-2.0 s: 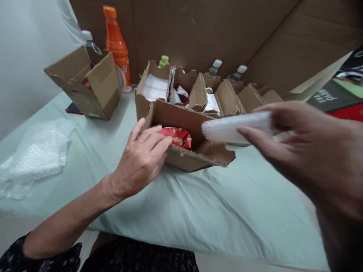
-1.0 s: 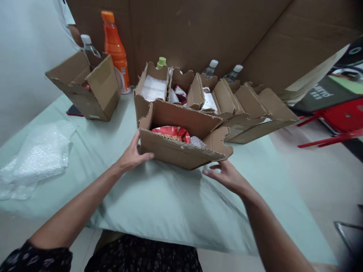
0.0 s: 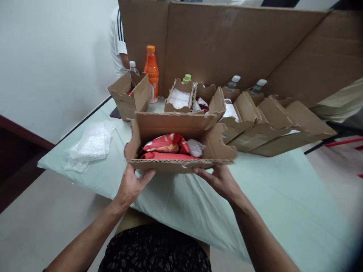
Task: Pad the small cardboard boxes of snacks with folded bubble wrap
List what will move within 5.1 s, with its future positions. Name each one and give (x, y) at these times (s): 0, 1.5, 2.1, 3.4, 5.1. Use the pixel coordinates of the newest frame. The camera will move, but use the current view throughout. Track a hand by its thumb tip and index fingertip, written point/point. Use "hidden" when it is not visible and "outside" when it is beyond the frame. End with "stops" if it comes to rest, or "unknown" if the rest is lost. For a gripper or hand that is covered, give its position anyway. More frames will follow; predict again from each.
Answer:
small cardboard box with red snack packets: (178, 145) (147, 116) (157, 102) stops
small cardboard box with red and pink snack packets: (130, 95) (130, 95) (130, 95) (132, 135) (196, 135)
rolled piece of bubble wrap: (195, 147) (154, 108) (161, 94) stops
left hand: (154, 168)/(146, 155) (154, 143)/(129, 128) (160, 128)/(147, 112) (178, 147)/(175, 153) (158, 135)/(163, 133)
right hand: (193, 166)/(195, 162) (160, 146)/(157, 139) (161, 147)/(158, 140) (173, 141)/(171, 138) unknown

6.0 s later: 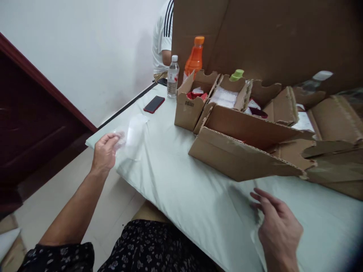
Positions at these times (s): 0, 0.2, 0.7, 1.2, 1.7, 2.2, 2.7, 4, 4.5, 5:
sheet of bubble wrap: (128, 138) (137, 157) (182, 190) (200, 202) (199, 207) (211, 205) (200, 195) (194, 197) (187, 189) (185, 187)
left hand: (119, 138)/(118, 137) (129, 159)/(134, 153) (150, 180)/(160, 184) (186, 170)/(186, 159) (179, 242)/(201, 222) (188, 196)/(193, 202) (176, 176)/(182, 170) (175, 165)/(184, 157) (173, 160)/(182, 153) (178, 209)/(183, 207)
right hand: (258, 194)/(255, 190) (223, 209)/(219, 200) (227, 208)/(219, 201) (234, 248)/(234, 242) (233, 256)/(227, 248) (233, 247)/(246, 223) (227, 221)/(231, 212) (223, 226)/(223, 217) (208, 233)/(200, 217) (194, 213)/(190, 207)

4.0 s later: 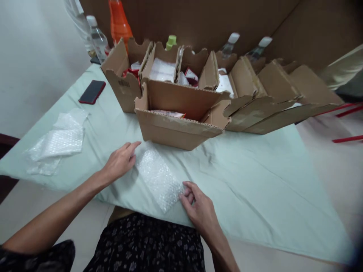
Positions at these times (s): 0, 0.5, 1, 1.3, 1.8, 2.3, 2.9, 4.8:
sheet of bubble wrap: (159, 177) (151, 173) (144, 174) (144, 173) (145, 177) (145, 175) (148, 176) hidden
left hand: (131, 155)/(140, 144) (129, 151)/(137, 140) (140, 198)/(144, 195) (135, 189)/(137, 183) (137, 201)/(138, 193) (137, 192)/(139, 183) (133, 187)/(136, 179) (152, 128)/(159, 108)
right hand: (183, 192)/(182, 184) (172, 204)/(163, 195) (155, 195)/(151, 190) (155, 188)/(153, 182) (147, 198)/(141, 195) (149, 194)/(144, 189) (153, 183)/(149, 176) (200, 117)/(196, 117)

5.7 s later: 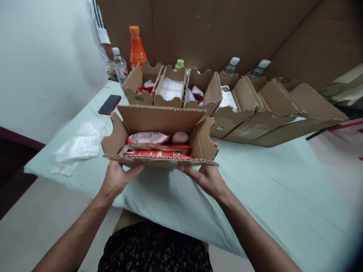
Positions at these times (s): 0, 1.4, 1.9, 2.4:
small cardboard box with red and pink snack packets: (160, 140) (118, 129) (110, 118) (119, 97)
sheet of bubble wrap: (180, 138) (134, 139) hidden hidden
left hand: (146, 165)/(140, 151) (103, 146)/(101, 135) (114, 144)/(108, 132) (117, 112)/(114, 106)
right hand: (184, 169)/(185, 156) (148, 165)/(144, 158) (127, 154)/(129, 130) (131, 145)/(130, 129)

